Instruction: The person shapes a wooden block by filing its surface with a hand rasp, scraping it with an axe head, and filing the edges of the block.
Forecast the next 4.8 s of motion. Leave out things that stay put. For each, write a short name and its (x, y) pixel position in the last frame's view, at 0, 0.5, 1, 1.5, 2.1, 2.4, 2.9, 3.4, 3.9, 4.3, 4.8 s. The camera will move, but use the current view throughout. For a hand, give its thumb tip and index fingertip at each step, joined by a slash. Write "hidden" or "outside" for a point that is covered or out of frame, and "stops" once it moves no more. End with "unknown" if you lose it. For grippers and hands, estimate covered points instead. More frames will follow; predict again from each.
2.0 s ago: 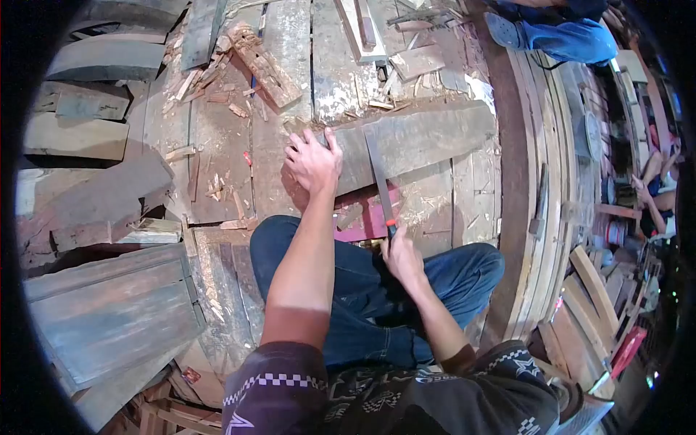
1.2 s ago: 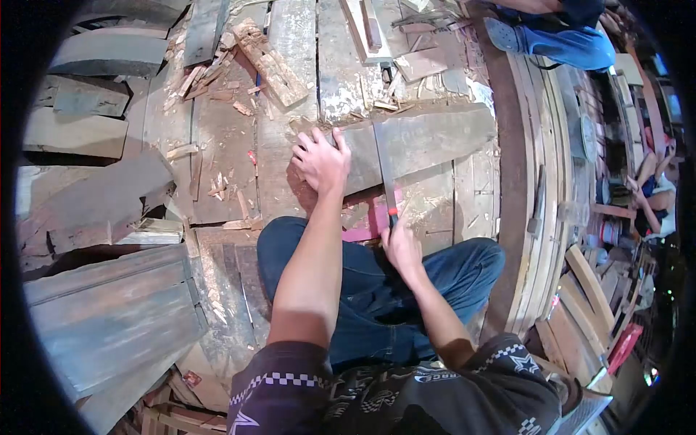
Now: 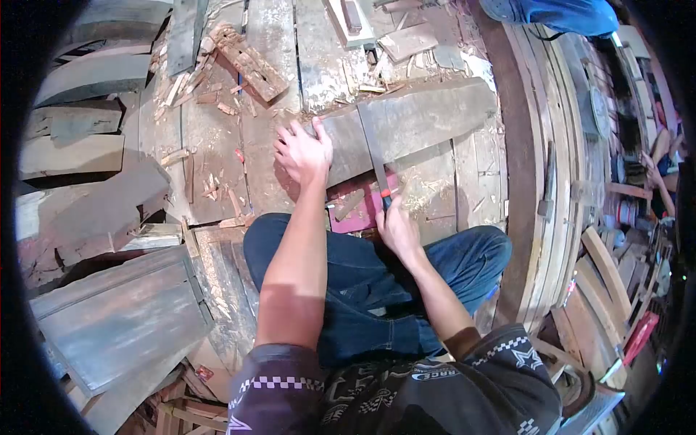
hand rasp with red and black handle: (377, 163) (375, 142) (375, 162) (371, 158) (366, 151) (375, 164) (393, 163) (371, 128) (378, 127) (379, 132) (371, 130)
right hand: (381, 211)/(396, 205) (379, 189)/(397, 184) (380, 212)/(396, 203) (378, 208)/(392, 200) (374, 199)/(389, 193) (385, 214)/(400, 209) (413, 213)/(422, 207) (395, 168)/(393, 145) (401, 164)/(398, 142) (399, 171)/(398, 144) (389, 173)/(390, 144)

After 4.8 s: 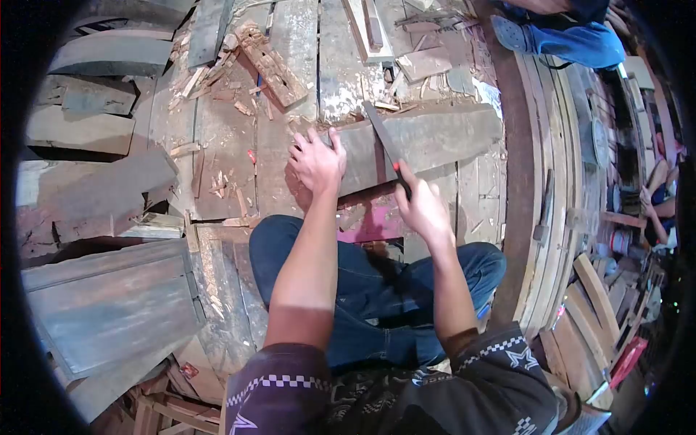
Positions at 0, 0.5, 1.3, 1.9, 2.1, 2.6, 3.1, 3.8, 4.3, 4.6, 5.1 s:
hand rasp with red and black handle: (387, 146) (387, 146) (387, 150) (376, 121) (390, 152) (388, 141) (382, 121) (430, 161) (406, 175) (398, 165) (393, 148)
right hand: (401, 188)/(403, 162) (401, 187)/(403, 160) (399, 193)/(402, 166) (385, 157)/(391, 134) (402, 194)/(406, 164) (403, 187)/(407, 159) (395, 162)/(399, 134) (443, 215)/(445, 202) (429, 226)/(432, 210) (417, 218)/(416, 185) (410, 189)/(409, 164)

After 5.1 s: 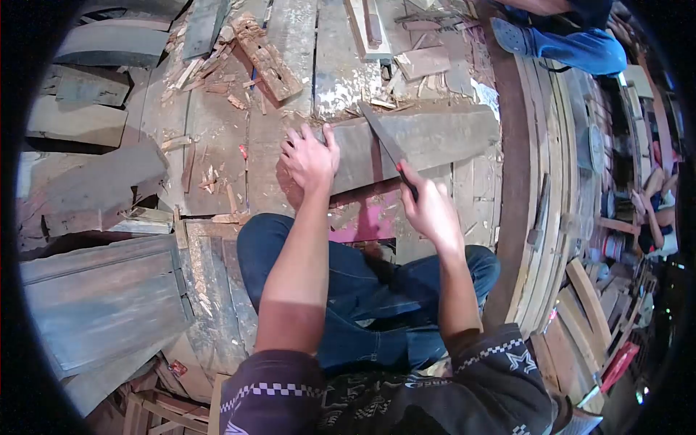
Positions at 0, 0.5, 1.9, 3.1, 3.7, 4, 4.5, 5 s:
hand rasp with red and black handle: (388, 147) (393, 156) (371, 127) (366, 135) (469, 147) (463, 145) (453, 145) (447, 145)
left hand: (328, 128)/(303, 131) (325, 125)/(300, 128) (328, 128)/(304, 133) (320, 127)/(303, 131) (340, 128)/(323, 106) (359, 136)/(352, 115) (380, 148)/(367, 120) (396, 157)/(380, 126)
right hand: (405, 189)/(405, 163) (408, 203)/(408, 175) (384, 176)/(387, 148) (385, 171)/(388, 136) (468, 187)/(468, 177) (464, 185)/(464, 176) (457, 184)/(458, 177) (452, 187)/(453, 178)

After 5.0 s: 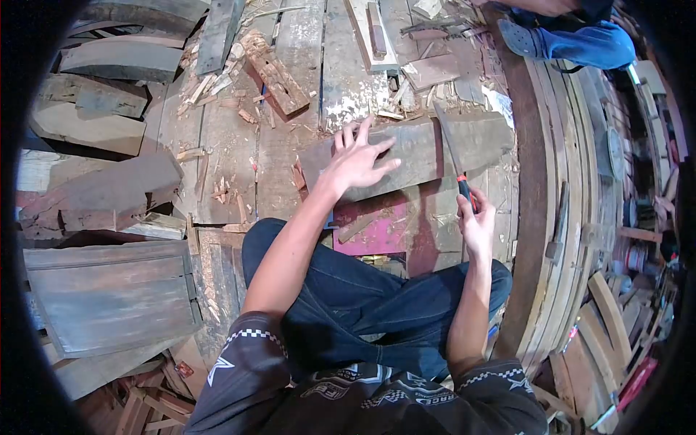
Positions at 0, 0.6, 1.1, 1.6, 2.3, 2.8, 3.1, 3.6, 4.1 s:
hand rasp with red and black handle: (452, 153) (450, 156) (447, 159) (411, 166) (396, 144) (391, 155) (398, 162) (410, 158) (416, 156)
left hand: (397, 166)/(382, 136) (395, 163)/(383, 137) (375, 134)/(371, 124) (348, 116)/(338, 115) (345, 118)/(336, 114) (341, 109)/(330, 105) (344, 112)/(331, 105) (344, 115)/(334, 108) (347, 117)/(334, 111)
right hand: (459, 197)/(461, 187) (455, 198)/(460, 187) (456, 202)/(462, 191) (429, 215)/(430, 193) (417, 179)/(416, 164) (420, 197)/(424, 180) (429, 206)/(433, 185) (446, 200)/(440, 177) (449, 194)/(447, 179)

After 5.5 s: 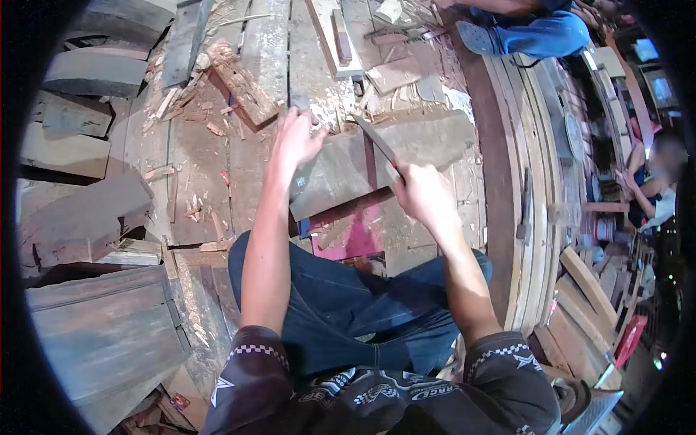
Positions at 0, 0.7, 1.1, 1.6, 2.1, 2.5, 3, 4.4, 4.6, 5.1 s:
hand rasp with red and black handle: (382, 146) (378, 139) (386, 139) (394, 144) (386, 133) (385, 131) (393, 147) (395, 131) (403, 148) (409, 144)
left hand: (324, 128)/(310, 118) (324, 127)/(308, 118) (330, 132)/(314, 122) (325, 133)/(310, 122) (328, 138)/(312, 130) (323, 136)/(306, 129) (319, 136)/(302, 129) (329, 145)/(310, 140) (324, 143)/(305, 136) (325, 143)/(308, 132)
right hand: (403, 183)/(400, 169) (395, 179)/(396, 158) (400, 171)/(401, 156) (417, 172)/(415, 162) (405, 167)/(402, 157) (402, 164)/(401, 158) (414, 185)/(411, 164) (413, 164)/(414, 157) (423, 190)/(418, 173) (425, 182)/(424, 175)

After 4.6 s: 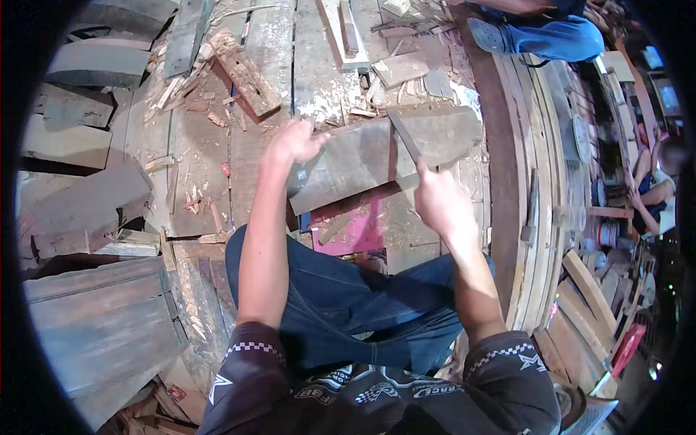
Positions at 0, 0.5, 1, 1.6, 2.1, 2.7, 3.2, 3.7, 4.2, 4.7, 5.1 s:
hand rasp with red and black handle: (409, 142) (415, 139) (411, 125) (422, 134) (432, 135) (424, 118) (439, 129) (441, 133) (436, 126) (420, 199) (385, 209)
left hand: (326, 136)/(308, 127) (328, 135)/(311, 124) (329, 136)/(310, 129) (330, 139)/(314, 127) (330, 138)/(314, 126) (331, 141)/(315, 127) (327, 140)/(311, 128) (323, 134)/(306, 123) (330, 125)/(319, 119) (308, 134)/(289, 145) (271, 154)/(264, 160)
right hand: (428, 187)/(424, 170) (430, 180)/(430, 172) (424, 159)/(424, 145) (436, 168)/(433, 157) (445, 173)/(446, 169) (433, 150)/(432, 141) (453, 161)/(450, 160) (459, 159)/(453, 152) (442, 154)/(444, 149) (440, 233)/(432, 230) (412, 227)/(396, 236)

